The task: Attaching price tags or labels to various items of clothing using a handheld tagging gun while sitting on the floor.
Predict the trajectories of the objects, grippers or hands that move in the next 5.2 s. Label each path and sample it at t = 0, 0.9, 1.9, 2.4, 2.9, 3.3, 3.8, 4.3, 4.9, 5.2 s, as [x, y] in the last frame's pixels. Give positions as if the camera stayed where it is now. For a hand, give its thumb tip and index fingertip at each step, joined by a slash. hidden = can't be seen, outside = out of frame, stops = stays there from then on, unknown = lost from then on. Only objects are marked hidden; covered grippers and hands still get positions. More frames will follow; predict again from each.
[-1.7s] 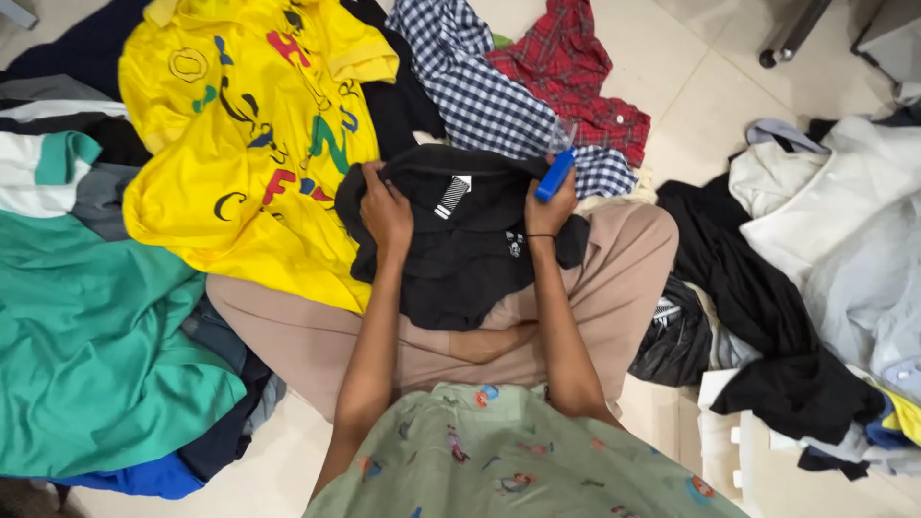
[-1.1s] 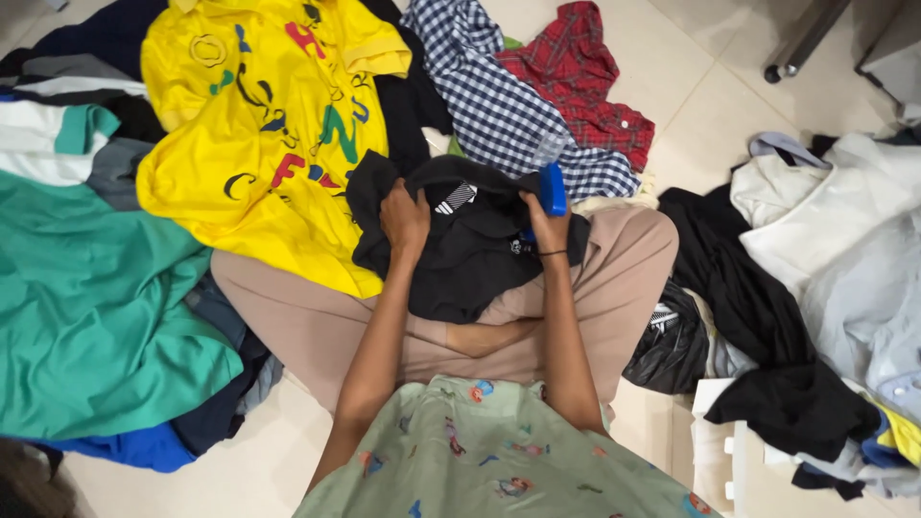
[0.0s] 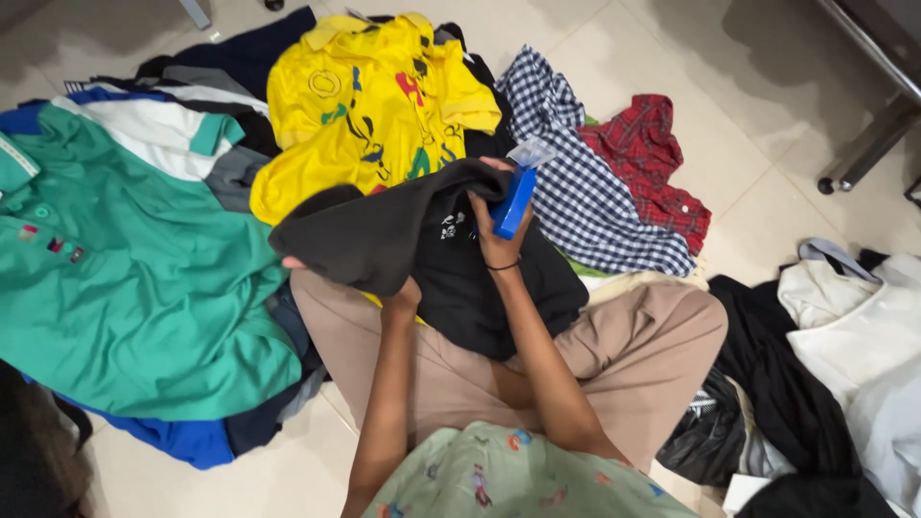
blue tagging gun: [515, 201] [410, 79] [467, 177] [479, 228] [483, 229] [491, 225] [455, 252] [468, 242] [425, 234] [478, 215]
black polo shirt: [439, 252] [398, 172] [413, 161] [413, 173] [421, 177] [392, 180] [384, 179] [379, 186] [381, 173] [379, 165]
left hand: [373, 247]/[322, 256] [368, 112]/[335, 107] [392, 172]/[362, 146] [393, 196]/[368, 203] [411, 203]/[365, 192] [299, 202]/[275, 184] [292, 243]/[273, 240] [296, 242]/[236, 227] [396, 234]/[374, 207] [410, 223]/[383, 199]
right hand: [468, 185]/[489, 165] [412, 99]/[443, 42] [458, 192]/[474, 179] [467, 244]/[480, 236] [466, 248]/[480, 241] [469, 233]/[480, 222] [432, 285]/[451, 259] [451, 261]/[469, 246] [422, 253]/[436, 231] [467, 232]/[485, 216]

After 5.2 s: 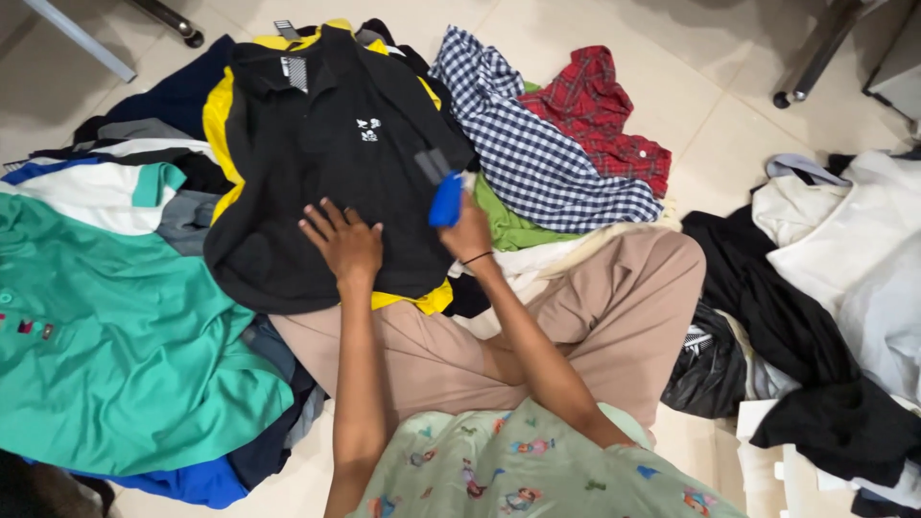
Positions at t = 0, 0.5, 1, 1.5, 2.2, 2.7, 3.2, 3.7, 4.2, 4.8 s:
blue tagging gun: [446, 200] [563, 178] [454, 276] [569, 179] [527, 193] [511, 199] [566, 210] [559, 182] [605, 197] [624, 222]
navy and white gingham shirt: [530, 148] [514, 140] [500, 198] [496, 193] [478, 191] [474, 184] [483, 198] [499, 192] [520, 196] [525, 226]
left hand: [378, 227]/[345, 210] [486, 249]/[489, 219] [473, 214]/[445, 185] [468, 212]/[458, 198] [424, 206]/[422, 197] [467, 223]/[447, 195] [456, 178]/[401, 173] [527, 227]/[524, 206] [497, 211]/[510, 192] [528, 202]/[559, 170]
right hand: [439, 221]/[453, 200] [553, 200]/[575, 178] [449, 285]/[458, 256] [551, 190]/[578, 173] [498, 205]/[528, 181] [508, 213]/[520, 190] [530, 230]/[544, 219] [528, 183]/[540, 190] [584, 215]/[592, 200] [593, 244]/[599, 228]

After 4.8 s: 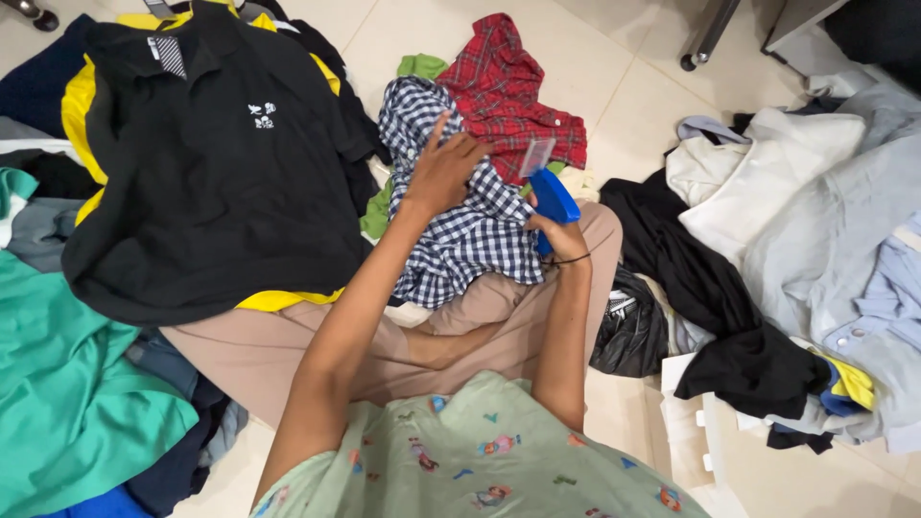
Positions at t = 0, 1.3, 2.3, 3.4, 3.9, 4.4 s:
blue tagging gun: [553, 199] [578, 184] [580, 170] [525, 193] [565, 163] [521, 161]
navy and white gingham shirt: [458, 209] [465, 198] [471, 200] [419, 215] [437, 245] [413, 196]
left hand: [459, 184]/[487, 149] [374, 149]/[387, 115] [363, 161]/[373, 155] [362, 170]/[360, 158] [367, 270]/[356, 203] [389, 202]/[385, 179]
right hand: [525, 222]/[530, 205] [533, 206]/[558, 171] [564, 161]/[570, 168] [493, 187]/[507, 188] [532, 181]/[554, 156] [512, 180]/[530, 158]

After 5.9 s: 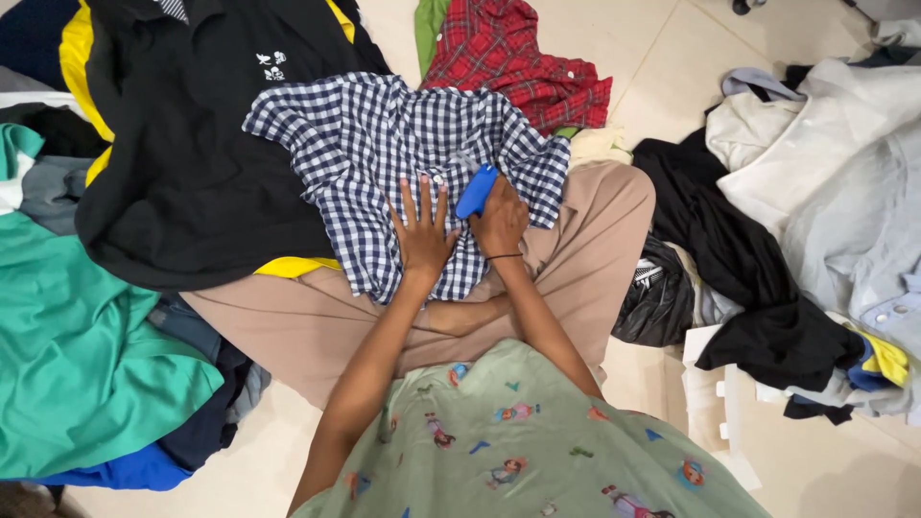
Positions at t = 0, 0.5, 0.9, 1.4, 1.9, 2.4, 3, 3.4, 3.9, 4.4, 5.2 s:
blue tagging gun: [476, 191] [511, 190] [647, 230] [718, 334] [702, 335] [718, 345] [718, 323] [615, 266] [498, 236] [471, 227] [482, 211]
navy and white gingham shirt: [410, 170] [419, 177] [406, 194] stops
black and white striped tag: hidden hidden hidden hidden hidden [689, 318] [684, 274] [556, 215] [424, 212] [422, 211] [451, 208]
left hand: [458, 228]/[444, 187] [464, 212]/[449, 183] [620, 226]/[625, 201] [680, 289]/[685, 285] [654, 294]/[658, 297] [694, 298]/[697, 288] [669, 287]/[665, 272] [548, 224]/[546, 215] [428, 214]/[423, 212] [423, 207]/[423, 187] [426, 183]/[430, 176]
right hand: [475, 214]/[495, 182] [488, 199]/[508, 177] [622, 242]/[651, 219] [692, 331]/[725, 310] [681, 332]/[709, 319] [701, 331]/[715, 321] [719, 301]/[697, 285] [607, 244]/[586, 225] [477, 224]/[472, 221] [451, 216]/[446, 221] [461, 204]/[469, 197]

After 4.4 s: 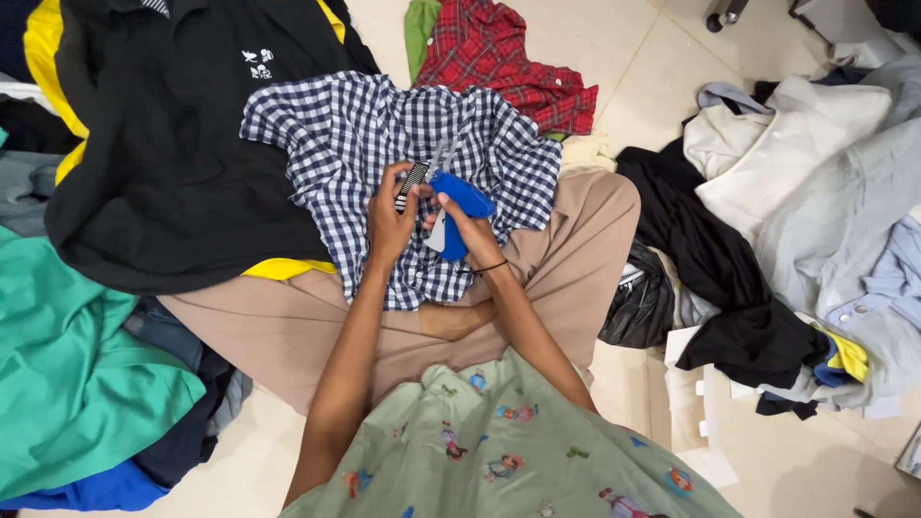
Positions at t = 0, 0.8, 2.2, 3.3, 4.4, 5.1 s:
blue tagging gun: [459, 204] [469, 193] [479, 229] [471, 215] [504, 206] [506, 209]
navy and white gingham shirt: [391, 165] [391, 165] [420, 194] [416, 188] [432, 194] [433, 199]
black and white striped tag: [410, 187] [439, 189] [449, 237] [439, 214] [472, 205] [468, 204]
left hand: [411, 183]/[412, 162] [415, 161]/[419, 154] [415, 201]/[428, 193] [422, 208]/[420, 188] [407, 196]/[416, 186] [432, 204]/[426, 191]
right hand: [439, 192]/[434, 199] [448, 184]/[456, 180] [458, 235]/[467, 213] [445, 217]/[448, 185] [472, 200]/[498, 168] [475, 203]/[480, 190]

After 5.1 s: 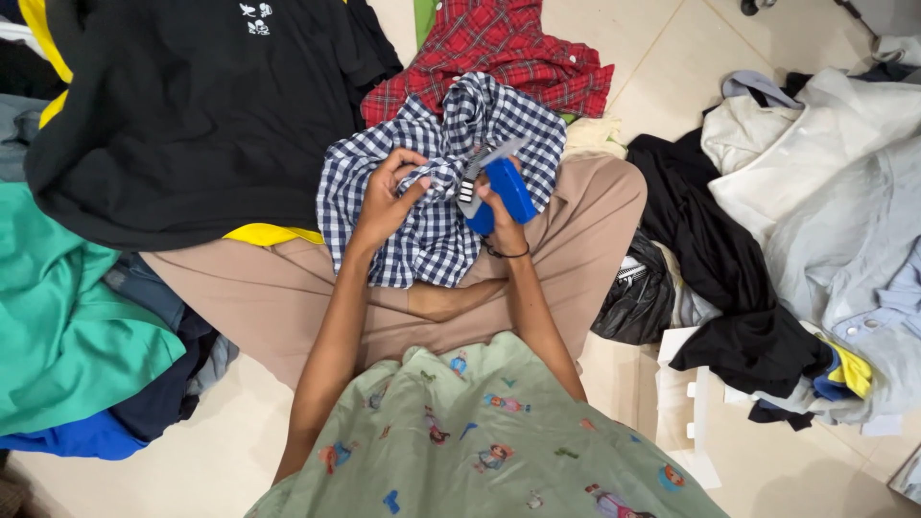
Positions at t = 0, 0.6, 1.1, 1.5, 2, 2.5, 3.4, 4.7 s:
blue tagging gun: [507, 191] [487, 209] [475, 208] [474, 204] [491, 196] [470, 203] stops
navy and white gingham shirt: [432, 176] [432, 178] [434, 175] [431, 172] [426, 175] [420, 173] [414, 173] [412, 164]
black and white striped tag: [468, 183] [455, 222] [441, 212] [438, 207] [458, 215] [436, 209] [431, 209] hidden
left hand: [430, 180]/[425, 166] [422, 170]/[422, 149] [414, 170]/[418, 166] [414, 168]/[416, 170] [408, 165]/[408, 178] [409, 166]/[406, 166] [410, 169]/[408, 170] [430, 178]/[433, 180]
right hand: [475, 183]/[481, 170] [464, 220]/[471, 200] [450, 215]/[455, 187] [449, 211]/[452, 190] [465, 202]/[471, 181] [443, 210]/[455, 186] [440, 213]/[447, 187] [440, 198]/[441, 193]

